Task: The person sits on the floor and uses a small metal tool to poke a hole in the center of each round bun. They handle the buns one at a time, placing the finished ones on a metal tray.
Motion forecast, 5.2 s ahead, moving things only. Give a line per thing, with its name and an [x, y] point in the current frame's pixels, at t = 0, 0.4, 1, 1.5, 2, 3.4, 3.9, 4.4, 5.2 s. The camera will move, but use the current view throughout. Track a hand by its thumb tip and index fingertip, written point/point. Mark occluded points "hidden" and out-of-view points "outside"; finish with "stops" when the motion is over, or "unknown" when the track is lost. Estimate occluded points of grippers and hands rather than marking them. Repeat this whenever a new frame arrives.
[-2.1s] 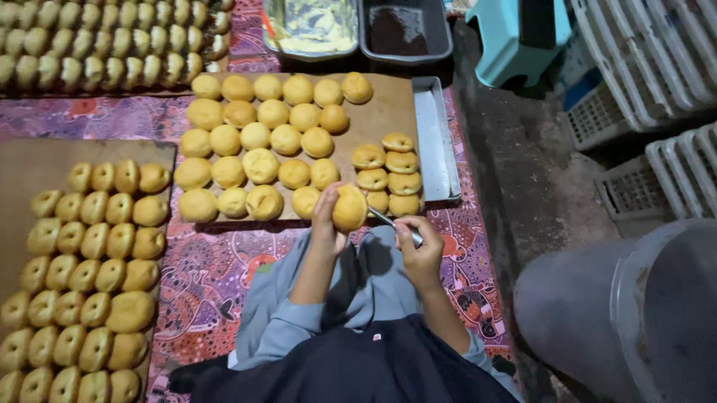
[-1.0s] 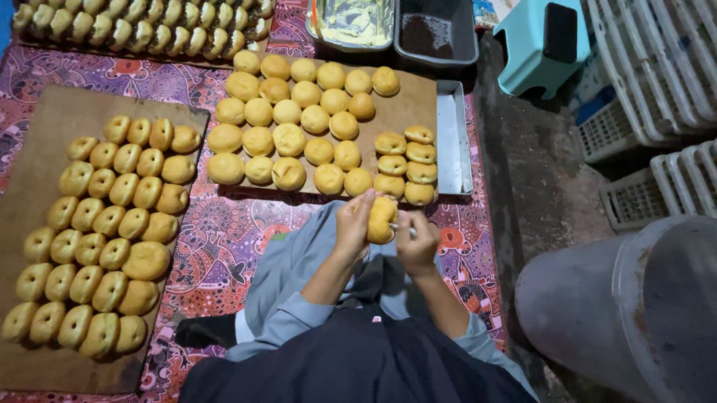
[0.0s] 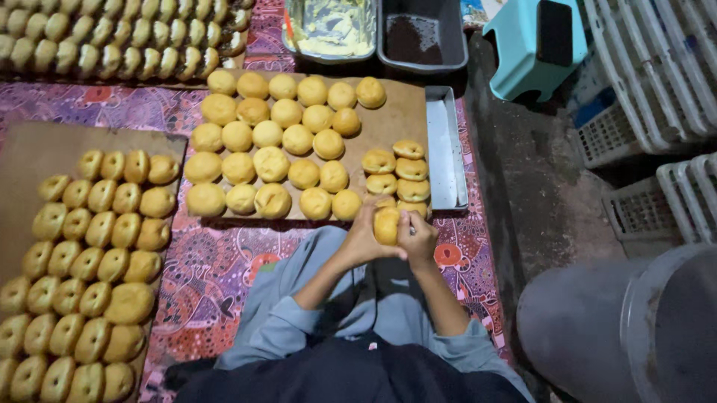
small metal tool: [411, 227] [456, 196] [456, 221] [437, 221] [403, 219] [367, 336] [390, 289] [391, 280] [445, 261]
small golden bun: [387, 225] [382, 144] stops
round golden bun: [371, 93] [371, 93] [375, 86] [391, 115] [350, 210] [355, 305] [359, 286] [363, 277] [364, 202]
left hand: [402, 253]/[383, 200] [384, 156]/[391, 137] [372, 87]/[357, 70] [384, 119]/[372, 113] [343, 205]/[342, 184] [351, 279]/[365, 268] [351, 265]/[362, 254] [352, 262]/[361, 250] [362, 226]/[369, 186]
right hand: [403, 213]/[402, 217] [470, 186]/[467, 192] [471, 213]/[467, 217] [450, 212]/[444, 218] [412, 218]/[412, 221] [368, 346]/[375, 336] [384, 293]/[390, 285] [377, 281]/[386, 273] [441, 258]/[444, 260]

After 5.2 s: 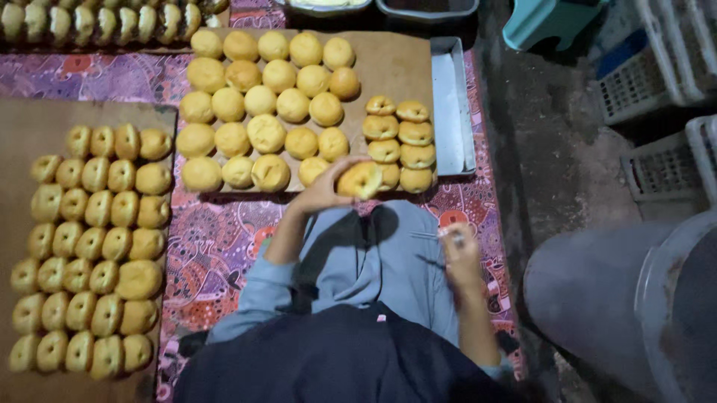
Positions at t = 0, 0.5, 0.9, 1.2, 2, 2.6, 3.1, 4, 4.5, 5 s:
small metal tool: [446, 236] [426, 245] [412, 250] [401, 255] [401, 234] [349, 274] [355, 269] [393, 219] [413, 194] [425, 238]
round golden bun: [360, 180] [396, 87] [414, 99] [404, 91] stops
round golden bun: [348, 179] [348, 179] [348, 179] [348, 179] [343, 209] [301, 267] [332, 269] [354, 241] [342, 185] [357, 169]
left hand: [358, 205]/[364, 162] [397, 96]/[408, 69] [410, 104]/[423, 85] [352, 131]/[344, 130] [329, 214]/[330, 188] [291, 262]/[295, 240] [326, 245]/[335, 242] [346, 223]/[351, 223] [348, 208]/[351, 168] [353, 182]/[367, 160]
right hand: [442, 233]/[445, 235] [396, 249]/[402, 250] [392, 250]/[400, 251] [393, 245]/[400, 248] [407, 233]/[406, 233] [362, 267]/[366, 274] [353, 248]/[349, 255] [361, 221]/[366, 232] [403, 180]/[404, 181] [432, 225]/[434, 234]

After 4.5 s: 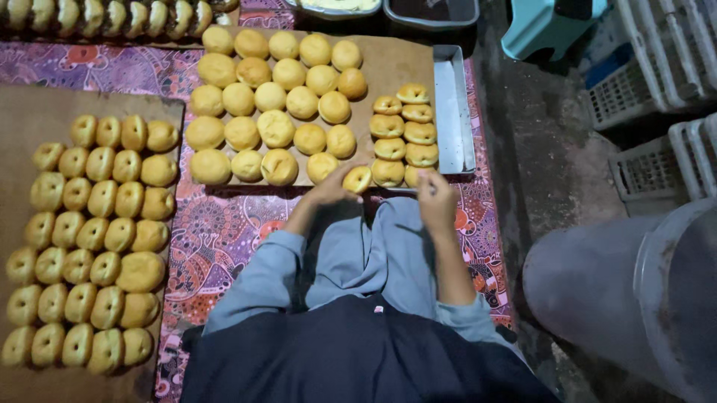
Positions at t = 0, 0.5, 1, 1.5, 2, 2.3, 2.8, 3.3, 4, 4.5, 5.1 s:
small metal tool: [430, 186] [435, 233] [418, 237] [414, 212] [394, 217] [394, 233] [431, 259] [403, 249] [395, 199] [450, 201] [464, 209]
round golden bun: [356, 179] [369, 166] [357, 169] stops
round golden bun: [341, 141] [341, 141] [343, 141] [366, 144] [353, 197] [366, 226] [402, 246] [376, 251] [365, 201] [368, 149] [363, 144]
left hand: [363, 201]/[367, 162] [365, 178]/[380, 157] [355, 144]/[335, 124] [367, 143]/[356, 130] [347, 188]/[350, 175] [377, 221]/[372, 210] [394, 224]/[403, 229] [371, 227]/[377, 226] [372, 221]/[369, 186] [362, 157]/[375, 142] [347, 104]/[328, 84]
right hand: [422, 172]/[422, 174] [443, 220]/[444, 229] [426, 223]/[428, 233] [418, 214]/[418, 216] [402, 212]/[407, 215] [389, 223]/[393, 229] [434, 243]/[433, 246] [397, 236]/[394, 243] [397, 184]/[397, 189] [464, 191]/[460, 196] [480, 202]/[472, 208]

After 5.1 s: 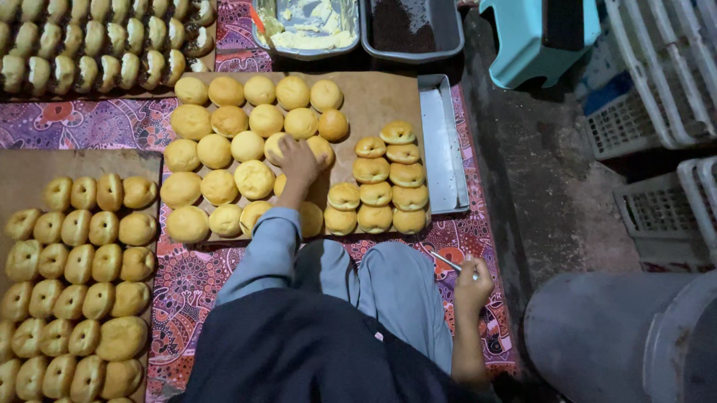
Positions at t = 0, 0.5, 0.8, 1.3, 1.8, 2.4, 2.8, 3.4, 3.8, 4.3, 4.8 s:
small metal tool: [453, 264] [385, 262] [374, 302] [379, 338] [376, 335] [373, 305] [373, 254] [423, 258] [391, 267] [388, 264] [383, 247]
round golden bun: [318, 152] [336, 219] [331, 264] [345, 305] [347, 308] [351, 293] [346, 249] [336, 176] stops
small browned bun: [333, 125] [333, 125] [333, 125] [333, 125] [333, 125] [333, 125] [333, 125] [333, 125] [333, 125] [334, 120] [330, 176]
left hand: [324, 153]/[301, 136] [325, 214]/[323, 198] [322, 268]/[323, 246] [333, 298]/[346, 290] [333, 300]/[344, 294] [332, 282]/[341, 277] [351, 272]/[345, 235] [323, 186]/[336, 164] [337, 185]/[333, 162] [340, 121]/[318, 105] [322, 179]/[315, 165]
right hand: [469, 257]/[461, 263] [387, 267]/[389, 261] [378, 302]/[385, 304] [376, 317]/[375, 325] [370, 321]/[372, 325] [361, 293]/[361, 295] [370, 244]/[369, 242] [432, 247]/[431, 253] [393, 257]/[394, 264] [394, 255]/[395, 261] [390, 245]/[389, 246]

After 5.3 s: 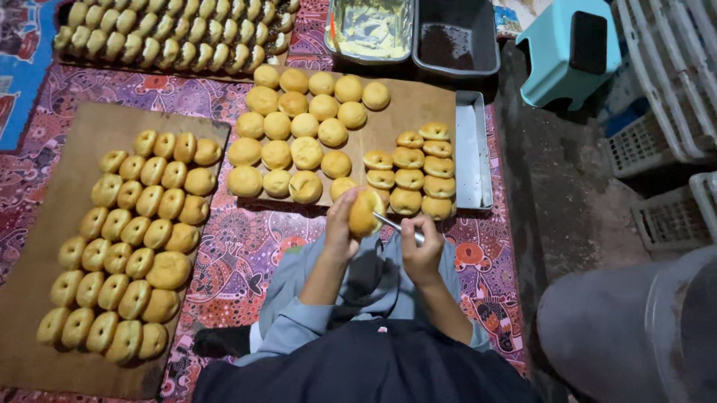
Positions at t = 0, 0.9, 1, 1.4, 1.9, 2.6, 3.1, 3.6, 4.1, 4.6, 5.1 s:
small metal tool: [398, 227] [412, 245] [410, 242] [394, 246] [385, 231] [446, 201] [420, 249] [418, 248] [416, 244] [389, 209] [400, 191]
small browned bun: [364, 213] [379, 246] [379, 246] [368, 257] [364, 246] [362, 151] [383, 138] stops
round golden bun: [375, 95] [375, 95] [375, 95] [375, 95] [375, 95] [375, 95] [375, 95] [373, 91] [396, 104] [345, 150] [345, 164]
left hand: [350, 190]/[362, 186] [384, 227]/[389, 223] [379, 227]/[382, 223] [368, 233]/[374, 234] [362, 226]/[367, 227] [364, 164]/[364, 142] [379, 151]/[388, 134] [371, 101]/[364, 91] [393, 109]/[390, 99] [332, 138]/[332, 132] [330, 155]/[333, 137]
right hand: [405, 219]/[407, 226] [401, 228]/[405, 238] [401, 226]/[404, 236] [377, 235]/[379, 246] [374, 223]/[377, 230] [457, 189]/[453, 195] [428, 239]/[429, 249] [425, 239]/[427, 248] [424, 235]/[425, 242] [397, 204]/[397, 206] [410, 189]/[410, 192]

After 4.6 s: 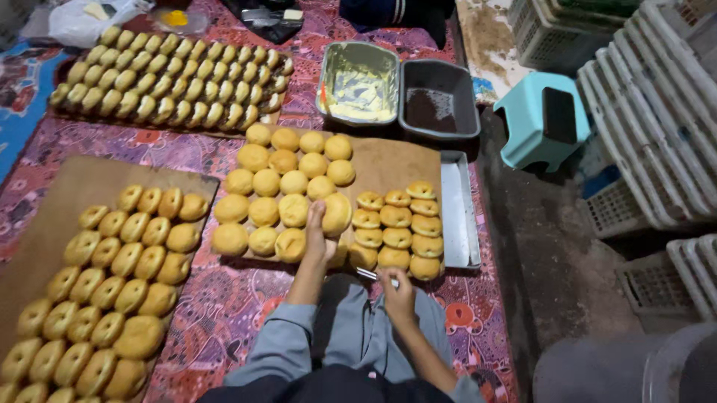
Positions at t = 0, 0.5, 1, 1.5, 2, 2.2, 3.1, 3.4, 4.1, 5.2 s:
small metal tool: [376, 276] [386, 272] [384, 310] [392, 307] [394, 310] [392, 311] [391, 298] [393, 293] [487, 263] [488, 286]
round golden bun: [333, 214] [331, 240] [352, 283] [365, 295] [364, 300] [362, 308] [367, 303] [365, 297] [344, 251] [375, 174]
left hand: [320, 205]/[320, 198] [316, 236]/[320, 215] [357, 283]/[356, 261] [358, 273]/[369, 268] [362, 279]/[368, 274] [361, 285]/[368, 281] [356, 280]/[366, 277] [350, 279]/[359, 274] [353, 269]/[340, 233] [360, 181]/[371, 163]
right hand: [385, 271]/[385, 273] [396, 270]/[397, 272] [388, 298]/[395, 307] [384, 289]/[386, 300] [388, 294]/[385, 297] [382, 298]/[379, 305] [380, 283]/[379, 284] [392, 279]/[389, 281] [507, 252]/[508, 252] [504, 280]/[507, 270]

